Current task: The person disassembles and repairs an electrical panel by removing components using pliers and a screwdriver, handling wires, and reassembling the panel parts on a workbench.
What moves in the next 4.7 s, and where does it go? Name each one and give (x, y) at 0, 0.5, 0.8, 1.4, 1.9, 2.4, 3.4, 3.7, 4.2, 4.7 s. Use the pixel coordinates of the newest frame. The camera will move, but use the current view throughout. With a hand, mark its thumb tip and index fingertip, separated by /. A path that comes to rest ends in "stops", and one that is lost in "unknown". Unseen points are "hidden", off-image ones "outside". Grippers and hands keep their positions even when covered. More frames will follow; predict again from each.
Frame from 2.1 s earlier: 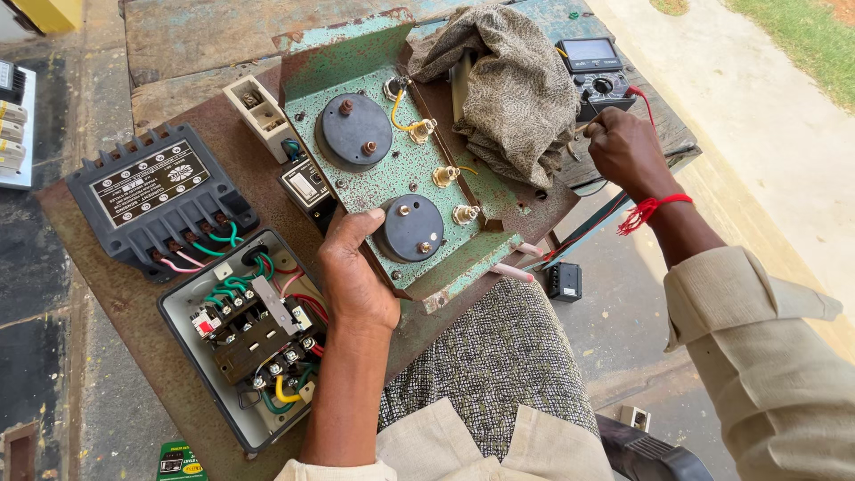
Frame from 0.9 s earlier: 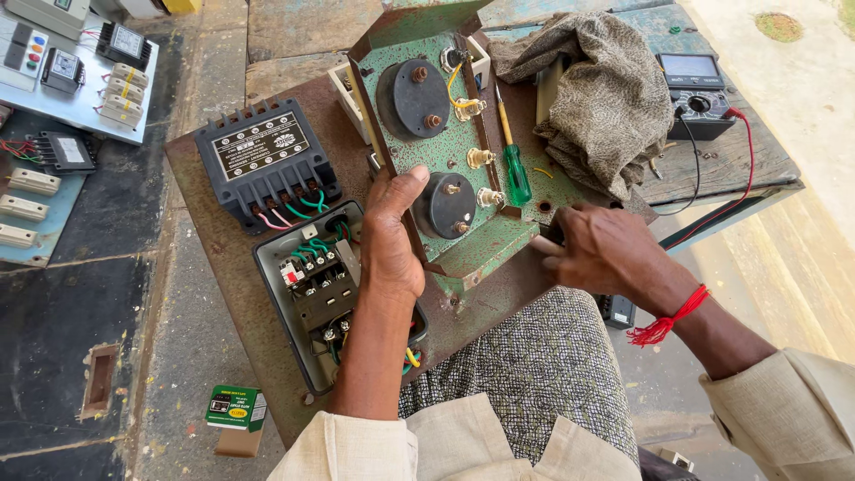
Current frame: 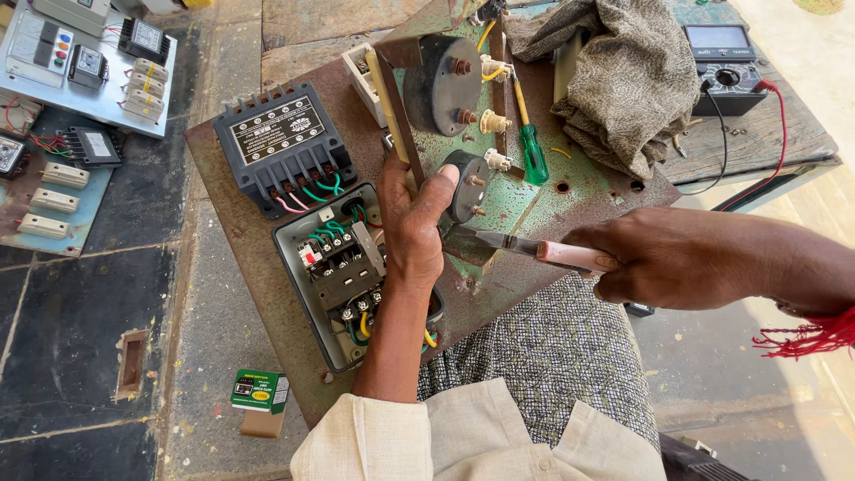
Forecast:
rusty green metal panel with two round meters: (452, 134) (454, 141) (435, 139) (459, 145) (463, 148) (447, 146) (397, 130) (402, 134) (429, 141) (435, 143)
pliers with pink handles: (537, 249) (528, 247) (529, 245) (537, 241) (537, 247) (536, 255) (560, 199) (599, 235) stops
left hand: (449, 178)/(443, 146) (458, 181)/(451, 145) (451, 175)/(451, 154) (469, 186)/(462, 150) (470, 189)/(465, 149) (451, 183)/(441, 143) (396, 175)/(383, 141) (405, 185)/(391, 136) (456, 205)/(430, 155) (455, 211)/(432, 153)
right hand: (596, 297)/(569, 255) (589, 295)/(577, 270) (586, 277)/(582, 234) (585, 280)/(575, 241) (588, 293)/(576, 248) (593, 299)/(569, 256) (573, 240)/(580, 197) (559, 201)/(562, 180) (476, 228)/(482, 214) (480, 228)/(489, 213)

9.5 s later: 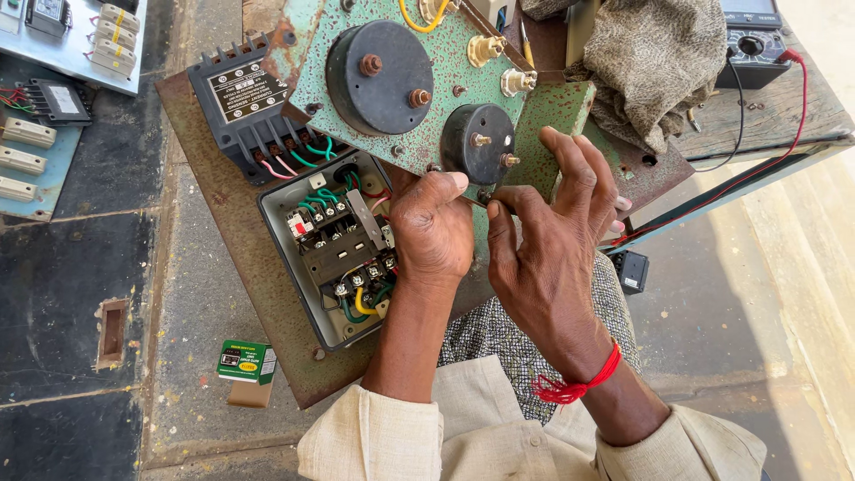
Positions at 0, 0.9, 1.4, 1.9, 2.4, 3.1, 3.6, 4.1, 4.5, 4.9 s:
rusty green metal panel with two round meters: (437, 107) (433, 108) (439, 108) (444, 107) (454, 95) (433, 99) (445, 108) (467, 105) (490, 105) (503, 101)
pliers with pink handles: (621, 214) (621, 214) (621, 214) (621, 214) (621, 214) (559, 185) (606, 204) (564, 227) (578, 229) (567, 228)
left hand: (453, 188)/(432, 124) (451, 186)/(432, 120) (453, 189)/(437, 120) (459, 180)/(451, 109) (459, 165)/(455, 104) (404, 131)/(406, 98) (392, 135)/(407, 104) (436, 153)/(459, 121) (461, 161)/(469, 152) (479, 155)/(484, 141)
right hand: (492, 210)/(499, 200) (484, 206)/(495, 198) (492, 211)/(501, 195) (678, 156)/(685, 154) (711, 107)/(718, 100) (551, 208)/(568, 189) (617, 261)/(594, 236) (606, 269)/(578, 272) (616, 259)/(574, 261) (604, 293)/(598, 278)

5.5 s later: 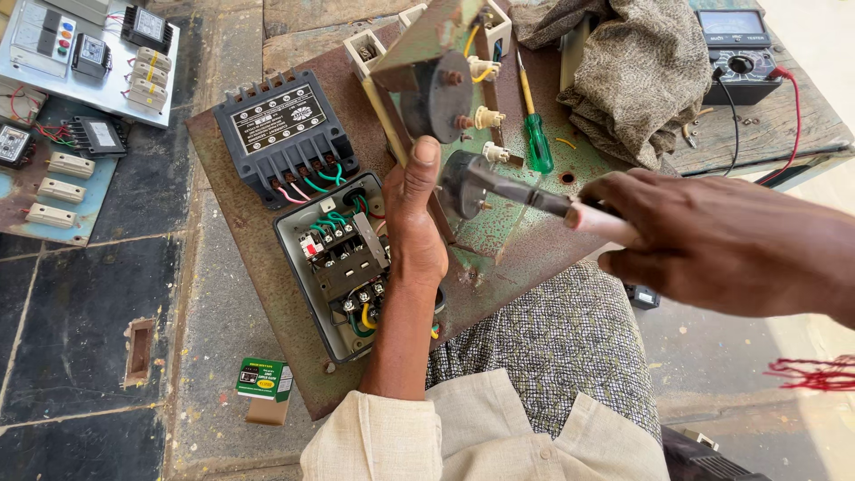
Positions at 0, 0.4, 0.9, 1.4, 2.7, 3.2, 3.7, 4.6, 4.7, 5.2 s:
rusty green metal panel with two round meters: (452, 134) (414, 129) (412, 125) (441, 121) (470, 138) (471, 134) (475, 137) stops
pliers with pink handles: (568, 210) (553, 188) (593, 226) stops
left hand: (421, 150)/(451, 138) (356, 155)/(381, 116) (352, 154)/(382, 118) (417, 155)/(444, 149) (438, 156)/(471, 154) (435, 159)/(472, 158) (440, 157)/(474, 162) (442, 152)/(478, 152) (446, 156)/(490, 161) (443, 158)/(484, 163)
right hand: (608, 263)/(615, 216) (563, 223)/(586, 201) (573, 173)/(552, 145) (457, 190)/(449, 159) (461, 199)/(459, 167) (464, 199)/(463, 171) (463, 196)/(467, 171) (462, 193)/(468, 171) (465, 195)/(465, 168) (464, 200)/(463, 167)

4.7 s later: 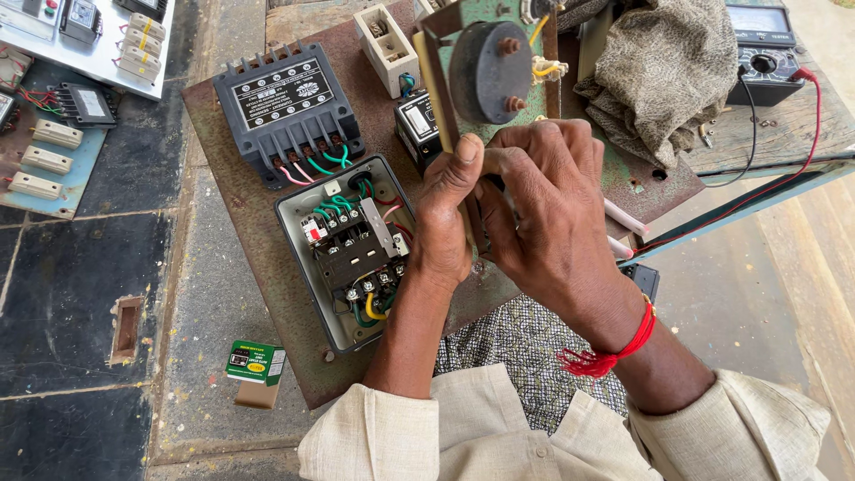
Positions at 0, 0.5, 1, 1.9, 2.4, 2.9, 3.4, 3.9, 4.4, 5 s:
left hand: (462, 146)/(505, 153) (458, 148)/(499, 155) (462, 150)/(497, 150) (460, 134)/(490, 156) (457, 144)/(498, 140) (455, 145)/(497, 141) (455, 144)/(495, 140) (454, 139)/(491, 143) (457, 137)/(491, 144) (455, 145)/(494, 149)

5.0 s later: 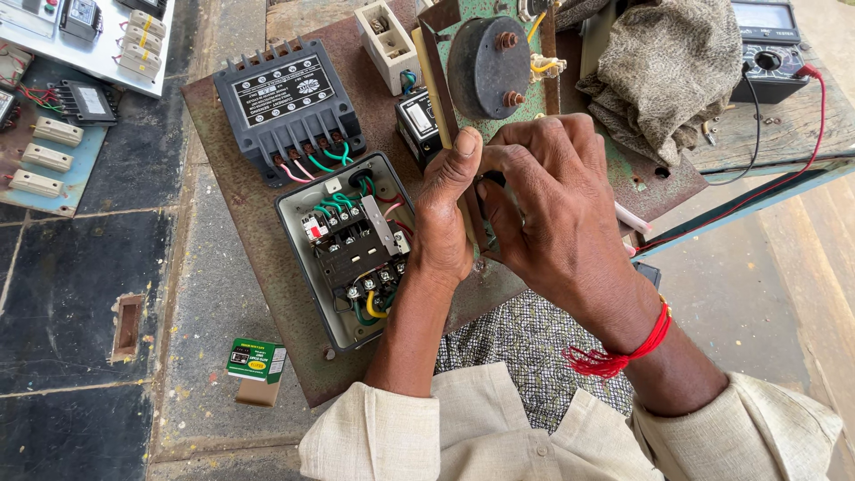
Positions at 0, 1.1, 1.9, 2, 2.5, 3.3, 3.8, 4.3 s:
rusty green metal panel with two round meters: (500, 123) (494, 121) (494, 132) (496, 133) (505, 135) (516, 137) (526, 138) (522, 139)
left hand: (460, 142)/(499, 147) (453, 132)/(494, 132) (440, 130)/(477, 111) (442, 131)/(483, 114) (475, 130)/(512, 140) (474, 134)/(511, 144) (503, 141)/(526, 143) (499, 141)/(518, 143)
right hand: (485, 192)/(486, 160) (483, 190)/(485, 153) (553, 144)/(532, 128) (508, 172)/(497, 148) (495, 191)/(489, 163) (505, 189)/(507, 163) (512, 197)/(517, 178) (509, 197)/(511, 170)

